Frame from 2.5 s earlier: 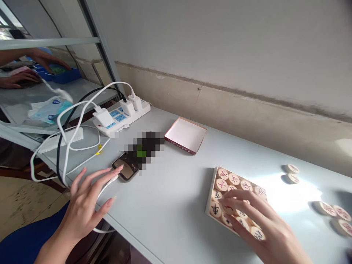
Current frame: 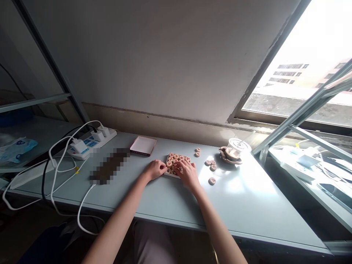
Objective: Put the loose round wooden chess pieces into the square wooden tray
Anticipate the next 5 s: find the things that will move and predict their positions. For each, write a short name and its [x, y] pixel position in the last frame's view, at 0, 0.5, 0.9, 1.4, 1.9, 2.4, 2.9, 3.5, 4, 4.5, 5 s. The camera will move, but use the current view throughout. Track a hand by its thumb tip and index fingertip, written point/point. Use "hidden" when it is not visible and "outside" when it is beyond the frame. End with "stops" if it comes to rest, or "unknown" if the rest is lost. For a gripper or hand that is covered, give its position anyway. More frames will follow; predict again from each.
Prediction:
round wooden chess piece: [212, 180] [212, 180] hidden hidden hidden hidden hidden hidden [188, 172] [181, 169] hidden
left hand: [166, 167]/[163, 174] [132, 171]/[133, 167] [94, 193]/[93, 183] [103, 186]/[101, 175] [93, 194]/[95, 181] [99, 190]/[100, 178] [102, 188]/[103, 176] [101, 182]/[104, 174] [161, 161]/[158, 166] [172, 168]/[162, 171] [170, 168]/[163, 171]
right hand: [176, 167]/[175, 165] [212, 181]/[211, 175] [214, 189]/[212, 183] [213, 189]/[212, 183] [212, 190]/[212, 183] [212, 189]/[212, 183] [212, 189]/[212, 184] [213, 189]/[213, 183] [188, 173]/[188, 170] [182, 167]/[183, 168] [213, 171]/[212, 168]

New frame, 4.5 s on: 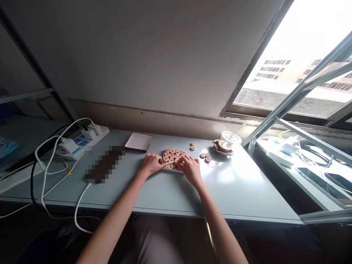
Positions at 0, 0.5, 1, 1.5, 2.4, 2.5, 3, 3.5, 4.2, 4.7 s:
round wooden chess piece: [207, 159] [207, 159] [187, 163] [183, 164] hidden hidden hidden hidden hidden hidden
round wooden chess piece: [202, 155] [202, 155] [202, 155] [202, 155] [196, 159] [196, 159] [192, 161] [186, 158] [164, 158] [164, 158]
left hand: [169, 163]/[159, 166] [167, 163]/[160, 167] [162, 163]/[161, 167] [162, 163]/[161, 168] [162, 163]/[161, 168] [162, 163]/[161, 168] [161, 160]/[160, 164] [158, 156]/[159, 161] stops
right hand: [179, 162]/[180, 162] [208, 163]/[206, 161] [188, 164]/[188, 161] [181, 162]/[184, 162] [198, 155]/[199, 150] [200, 157]/[199, 153] [192, 161]/[191, 159] [186, 156]/[187, 155] [165, 159]/[164, 155] [167, 158]/[166, 155]

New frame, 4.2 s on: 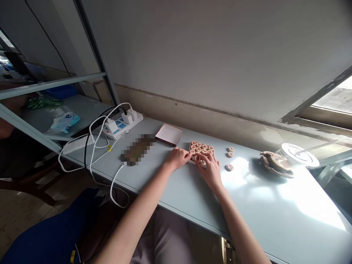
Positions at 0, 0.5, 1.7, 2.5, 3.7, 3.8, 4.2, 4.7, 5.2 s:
round wooden chess piece: [229, 167] [229, 167] [198, 157] [198, 157] hidden hidden hidden hidden hidden
round wooden chess piece: [229, 155] [229, 155] [229, 155] [229, 155] [209, 161] [206, 161] [205, 159] hidden hidden
round wooden chess piece: [231, 150] [231, 150] [231, 150] [231, 150] [231, 150] [231, 150] [231, 150] [224, 156] [216, 165]
left hand: [192, 153]/[188, 159] [192, 154]/[188, 160] [194, 156]/[188, 159] [196, 157]/[187, 160] [198, 158]/[187, 160] [198, 158]/[187, 159] [198, 157]/[187, 160] [197, 156]/[186, 160] [154, 153]/[144, 144]
right hand: [197, 160]/[196, 154] [201, 159]/[199, 155] [199, 161]/[199, 155] [200, 160]/[198, 158] [209, 162]/[210, 159] [205, 163]/[204, 160] [205, 162]/[204, 157] [225, 151]/[225, 146] [216, 167]/[217, 163]

